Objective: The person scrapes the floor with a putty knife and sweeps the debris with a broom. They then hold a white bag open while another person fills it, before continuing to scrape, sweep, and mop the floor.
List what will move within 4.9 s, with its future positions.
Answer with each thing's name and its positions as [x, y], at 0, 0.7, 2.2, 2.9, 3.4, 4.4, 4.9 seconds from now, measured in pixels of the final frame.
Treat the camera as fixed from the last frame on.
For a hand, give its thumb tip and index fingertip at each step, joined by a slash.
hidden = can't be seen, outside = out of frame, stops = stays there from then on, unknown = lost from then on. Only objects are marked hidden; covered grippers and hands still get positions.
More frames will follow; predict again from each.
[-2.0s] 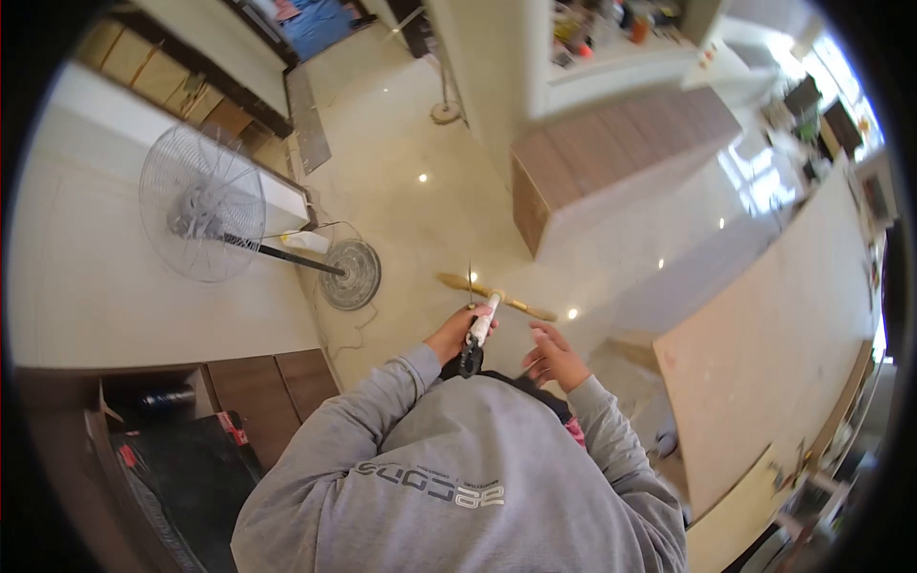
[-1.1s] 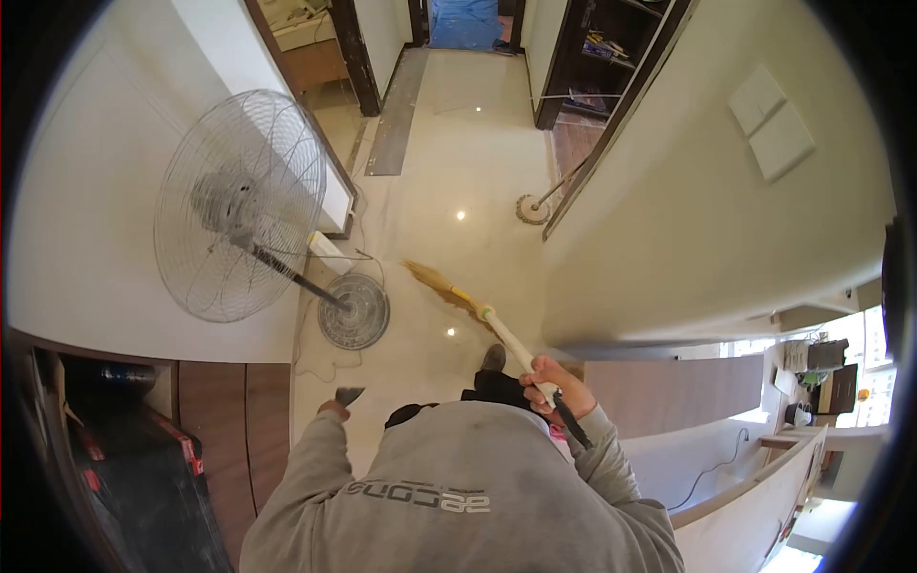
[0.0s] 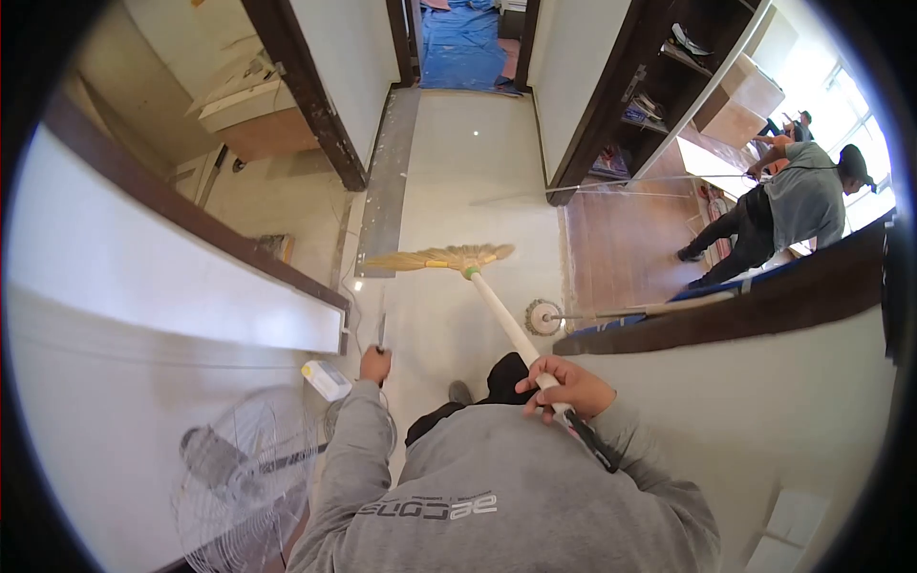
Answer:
straw broom with white handle: [476, 278] [451, 83] [502, 79] [503, 33] [489, 72] [474, 102] [458, 119]
putty knife: [381, 335] hidden [368, 47] [429, 21] [439, 8] [462, 31] [481, 27]
left hand: [390, 350]/[383, 354] [365, 332]/[366, 346] [369, 49]/[365, 51] [425, 23]/[422, 24] [434, 10]/[431, 11] [459, 34]/[458, 34] [478, 29]/[477, 29]
right hand: [543, 398]/[539, 381] [480, 123]/[482, 118] [497, 95]/[502, 98] [478, 40]/[489, 43] [468, 81]/[473, 85] [431, 97]/[435, 104] [425, 129]/[425, 136]

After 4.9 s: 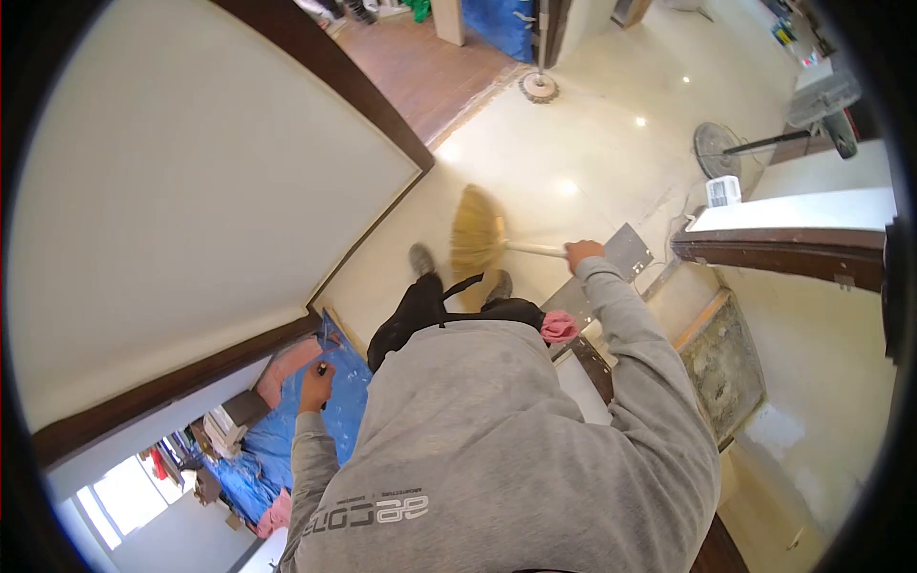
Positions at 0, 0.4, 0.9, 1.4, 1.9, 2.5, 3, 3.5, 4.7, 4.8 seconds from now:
straw broom with white handle: [507, 244] [526, 211] [501, 224] [530, 230] [536, 229] [511, 224] [513, 223] [525, 218] [376, 265] [342, 285]
putty knife: [322, 367] [339, 385] [363, 360] [375, 314] [376, 309] [371, 316] [368, 315] [367, 314] [399, 418] [384, 412]
left hand: [333, 365]/[331, 369] [346, 394]/[345, 400] [362, 363]/[366, 374] [373, 313]/[380, 316] [375, 309]/[381, 311] [371, 317]/[376, 318] [369, 317]/[375, 319] [368, 315]/[374, 318] [397, 418]/[403, 427] [383, 412]/[390, 419]
right hand: [568, 254]/[570, 251] [589, 225]/[597, 224] [564, 267]/[567, 262] [569, 283]/[573, 278] [565, 288]/[571, 281] [534, 279]/[541, 279] [536, 281]/[546, 279] [553, 281]/[564, 276] [400, 350]/[410, 341] [369, 351]/[378, 348]

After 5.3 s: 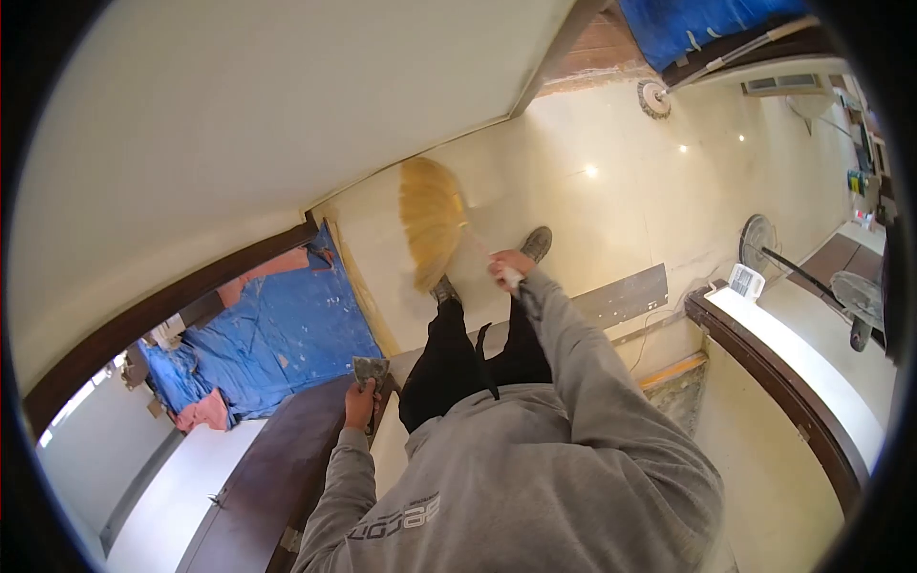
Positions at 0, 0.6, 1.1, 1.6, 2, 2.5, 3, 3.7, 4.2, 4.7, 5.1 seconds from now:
straw broom with white handle: [468, 229] [706, 228] [680, 244] [755, 212] [749, 242] [768, 230] [816, 179] [802, 242] [786, 199] [820, 161] [789, 150]
putty knife: [370, 377] [426, 288] [453, 220] [653, 45] [668, 35] [702, 21] [720, 27] [693, 80] [625, 105] [695, 127] [698, 144]
left hand: [373, 380]/[373, 387] [434, 298]/[425, 301] [458, 233]/[439, 233] [661, 70]/[646, 50] [672, 49]/[658, 33] [708, 33]/[693, 18] [728, 42]/[713, 26] [700, 96]/[683, 75] [638, 124]/[617, 117] [708, 148]/[690, 136] [712, 164]/[691, 154]
right hand: [494, 256]/[494, 258] [653, 266]/[650, 268] [668, 262]/[665, 259] [718, 235]/[718, 238] [724, 308]/[719, 305] [747, 217]/[747, 216] [798, 190]/[797, 192] [796, 269]/[794, 271] [785, 206]/[784, 207] [811, 202]/[812, 204] [796, 177]/[790, 174]

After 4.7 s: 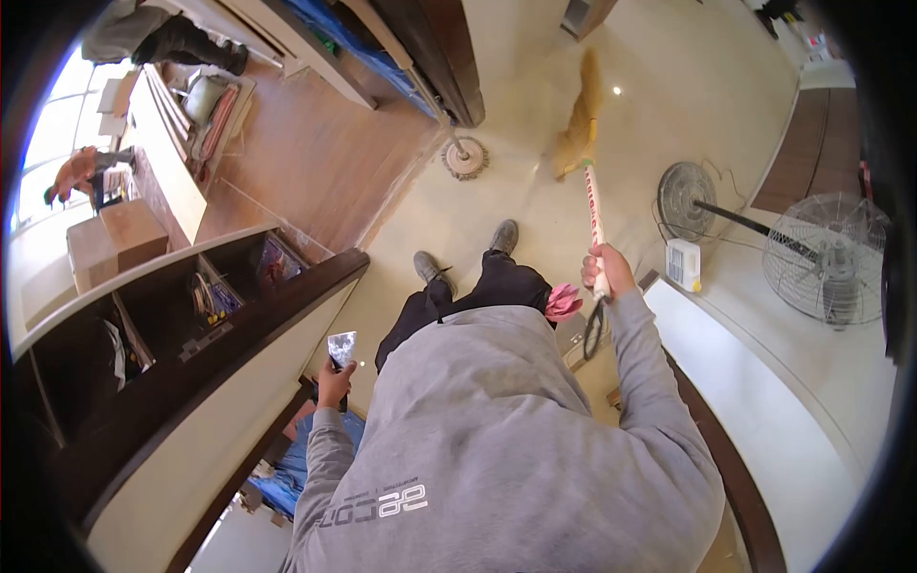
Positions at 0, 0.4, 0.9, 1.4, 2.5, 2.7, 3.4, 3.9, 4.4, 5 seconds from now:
straw broom with white handle: [589, 165] [546, 178] [607, 120] [594, 137] [577, 85] [564, 82] [544, 72] [510, 125] stops
putty knife: [341, 352] [350, 361] [348, 361] [336, 275] [516, 372] [513, 372] [479, 358] [415, 360] [574, 378] [516, 372]
round-head spin mop: [423, 86] [423, 86] [423, 86] [423, 86] [423, 86] [423, 86] [423, 86] [414, 81] [402, 107] [371, 174]
left hand: [353, 364]/[343, 359] [366, 370]/[354, 367] [361, 370]/[348, 364] [348, 286]/[337, 278] [531, 369]/[515, 376] [529, 364]/[516, 374] [492, 354]/[486, 362] [432, 357]/[421, 363] [580, 367]/[584, 372] [525, 364]/[523, 368]
right hand: [592, 249]/[594, 253] [588, 196]/[582, 194] [593, 194]/[600, 185] [639, 142]/[635, 147] [512, 23]/[510, 24] [516, 14]/[507, 20] [540, 102]/[537, 98] [395, 65]/[382, 64] [365, 103]/[352, 93] [344, 168]/[331, 156]

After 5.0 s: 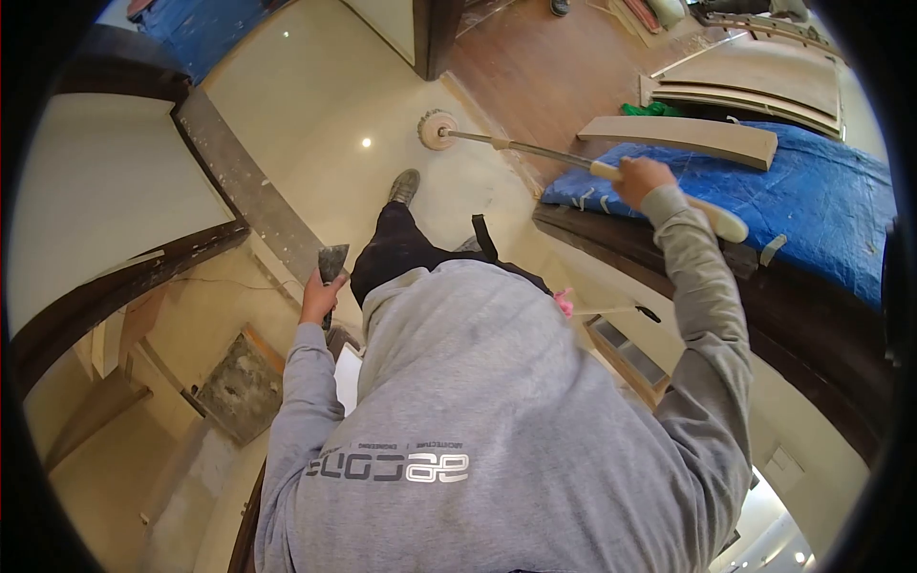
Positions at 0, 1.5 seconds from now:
putty knife: [331, 266] [247, 322]
round-head spin mop: [566, 159] [376, 66]
left hand: [343, 277]/[334, 273] [259, 322]/[257, 330]
right hand: [617, 183]/[628, 174] [406, 98]/[412, 87]

